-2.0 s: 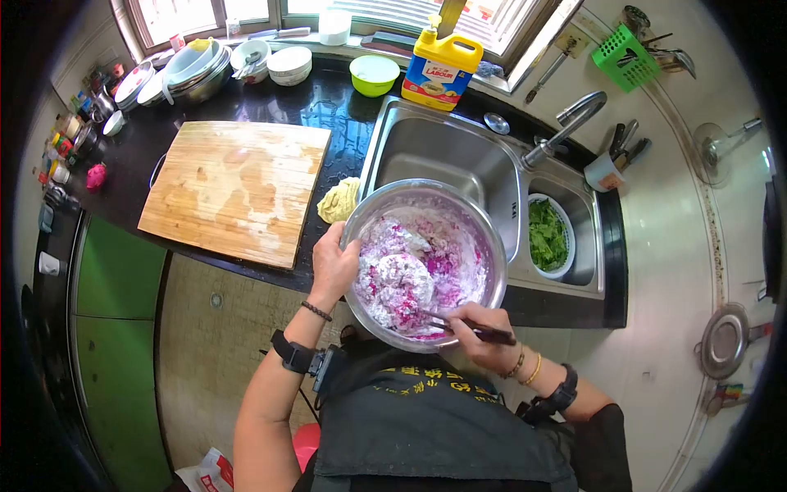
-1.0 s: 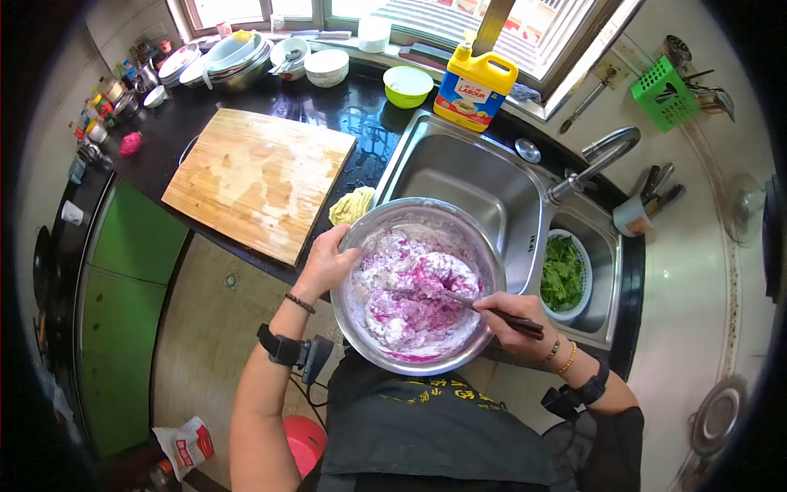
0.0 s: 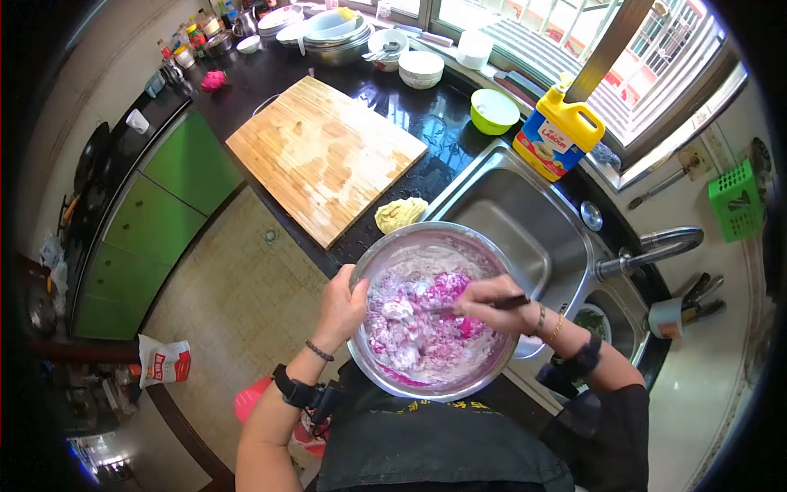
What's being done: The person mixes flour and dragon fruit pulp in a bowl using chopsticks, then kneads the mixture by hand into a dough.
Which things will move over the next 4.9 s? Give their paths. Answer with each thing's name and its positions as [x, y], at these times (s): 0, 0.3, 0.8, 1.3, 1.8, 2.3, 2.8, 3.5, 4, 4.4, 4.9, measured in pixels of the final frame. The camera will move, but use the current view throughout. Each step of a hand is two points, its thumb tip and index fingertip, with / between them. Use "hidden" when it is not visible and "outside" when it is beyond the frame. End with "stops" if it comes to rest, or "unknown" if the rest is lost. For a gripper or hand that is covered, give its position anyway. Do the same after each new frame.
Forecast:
pair of dark wooden chopsticks: [480, 305] [523, 349] [454, 345] [482, 281] [484, 358] [504, 284] [519, 357] [465, 357] [501, 347] [490, 352] [517, 312]
pink dragon fruit and flour dough: [424, 320] [433, 324] [420, 323] [425, 323] [421, 315] [424, 317] [423, 322] [416, 312] [421, 301] [425, 304] [428, 314]
left hand: [366, 280]/[362, 272] [367, 280]/[361, 272] [365, 281]/[357, 278] [368, 281]/[357, 280] [371, 274]/[361, 272] [375, 271]/[368, 267] stops
right hand: [467, 308]/[466, 308] [515, 358]/[514, 352] [444, 344]/[448, 343] [471, 274]/[469, 272] [471, 362]/[473, 360] [498, 290]/[500, 286] [518, 350]/[517, 356] [469, 345]/[461, 346] [517, 341]/[508, 338] [484, 345]/[488, 343] [501, 302]/[504, 304]

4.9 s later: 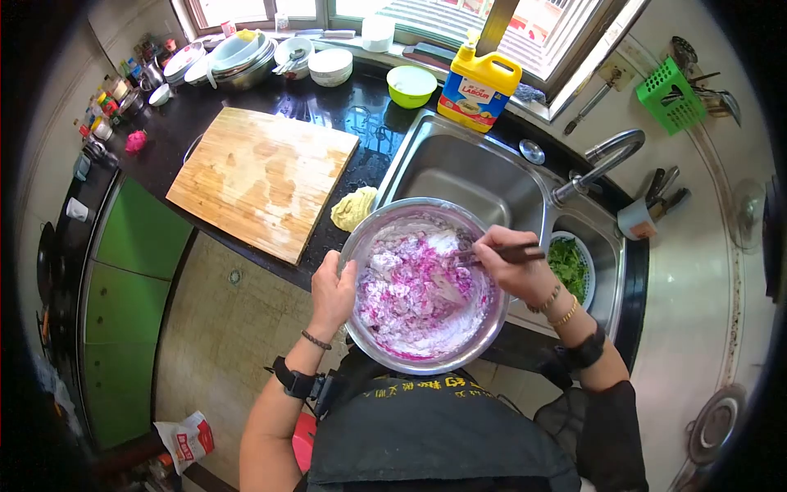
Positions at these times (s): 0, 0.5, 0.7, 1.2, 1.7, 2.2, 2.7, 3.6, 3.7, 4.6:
pair of dark wooden chopsticks: [496, 253] [477, 342] [520, 343] [457, 243] [518, 319] [438, 317] [499, 255] [446, 237] [471, 226] [460, 286]
pink dragon fruit and flour dough: [416, 285] [422, 295] [416, 301] [412, 293] [419, 299] [409, 301] [419, 295] [410, 294] [411, 292] [412, 313]
right hand: [478, 249]/[481, 251] [465, 340]/[469, 339] [502, 344]/[500, 336] [445, 240]/[445, 246] [505, 323]/[503, 318] [419, 319]/[425, 315] [486, 248]/[486, 249] [437, 248]/[438, 246] [462, 237]/[462, 234] [438, 290]/[439, 293]

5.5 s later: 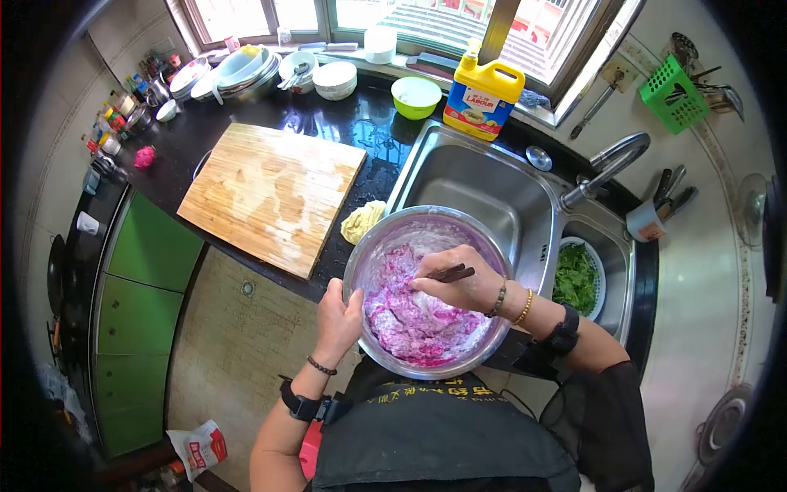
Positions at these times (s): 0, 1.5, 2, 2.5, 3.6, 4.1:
stainless steel mixing bowl: [428, 292] [437, 290] [439, 287] [433, 287] [483, 229] [470, 235]
pair of dark wooden chopsticks: [440, 279] [314, 165] [377, 125] [386, 163] [370, 167] [370, 167]
pink dragon fruit and flour dough: [418, 314] [423, 308] [426, 298] [420, 296] [488, 230] [460, 248]
left hand: [359, 291]/[347, 292] [278, 111]/[313, 118] [401, 84]/[408, 88] [390, 183]/[409, 178] [443, 238]/[444, 233] [429, 220]/[418, 231]
right hand: [422, 284]/[426, 282] [428, 306]/[426, 284] [437, 311]/[450, 317] [444, 321]/[445, 313] [510, 212]/[513, 211] [461, 225]/[476, 218]

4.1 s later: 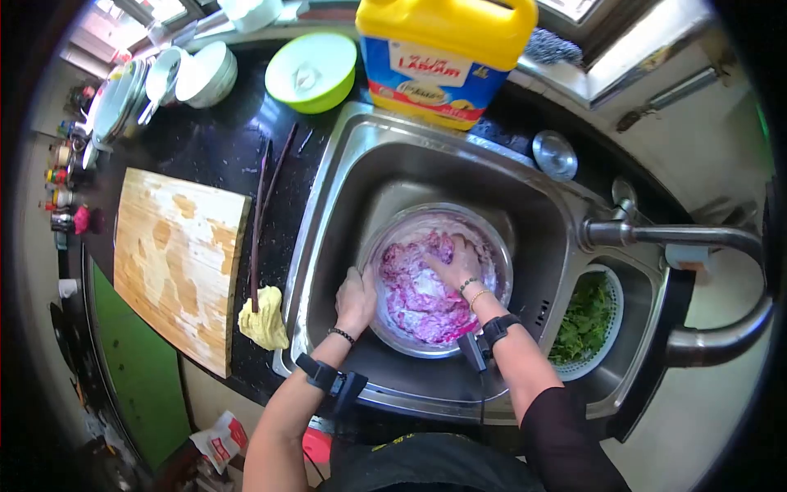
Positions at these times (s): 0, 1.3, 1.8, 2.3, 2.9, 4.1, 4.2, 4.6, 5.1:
stainless steel mixing bowl: [435, 280] [426, 285] [424, 290] [425, 296] [427, 295] [420, 293] [422, 291] [426, 296] [424, 298]
pink dragon fruit and flour dough: [425, 289] [432, 290] [428, 296] [430, 304] [438, 294] [429, 294] stops
right hand: [426, 258]/[454, 235] [412, 283]/[412, 268] [388, 282]/[406, 240] [432, 334]/[426, 319] [423, 308]/[424, 305] [429, 309]/[424, 296] [427, 301]/[424, 292] [421, 303]/[423, 280] [420, 278]/[434, 245]

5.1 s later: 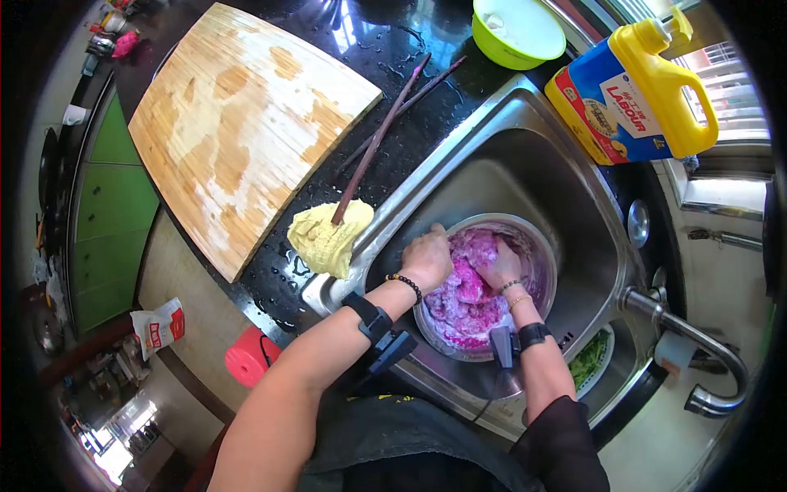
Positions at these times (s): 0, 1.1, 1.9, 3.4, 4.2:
stainless steel mixing bowl: [484, 287] [485, 283] [486, 285] [493, 293] [491, 304]
pink dragon fruit and flour dough: [473, 289] [470, 293] [475, 288] [483, 291] [477, 315]
left hand: [446, 245]/[434, 240] [440, 253]/[435, 242] [447, 247]/[436, 238] [449, 258]/[444, 247] [451, 264]/[444, 252]
right hand: [475, 264]/[499, 241] [465, 284]/[466, 288] [444, 262]/[449, 250] [467, 314]/[472, 308] [448, 302]/[458, 288]

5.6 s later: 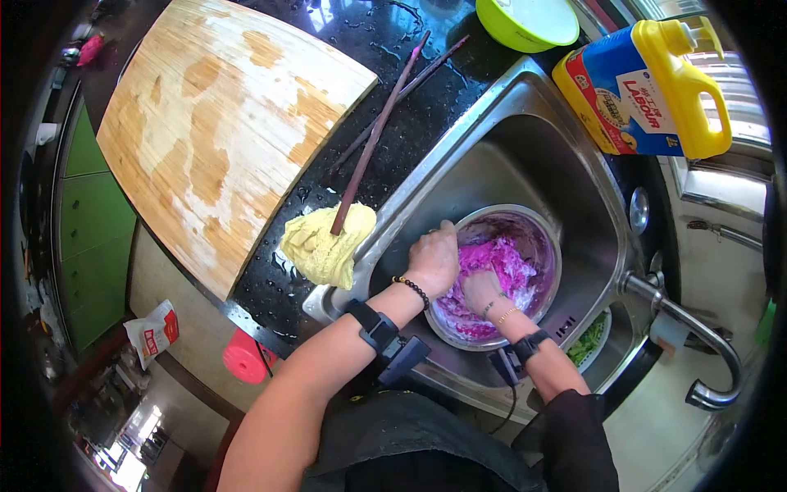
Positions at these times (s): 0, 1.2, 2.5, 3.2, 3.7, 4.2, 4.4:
pink dragon fruit and flour dough: [489, 277] [478, 279] [477, 287] [471, 300] [485, 292] stops
right hand: [466, 291]/[469, 291] [472, 301]/[486, 283] [471, 317]/[483, 302] [445, 277]/[449, 264] [474, 322]/[485, 318] [468, 286]/[464, 277] [463, 267]/[465, 261]

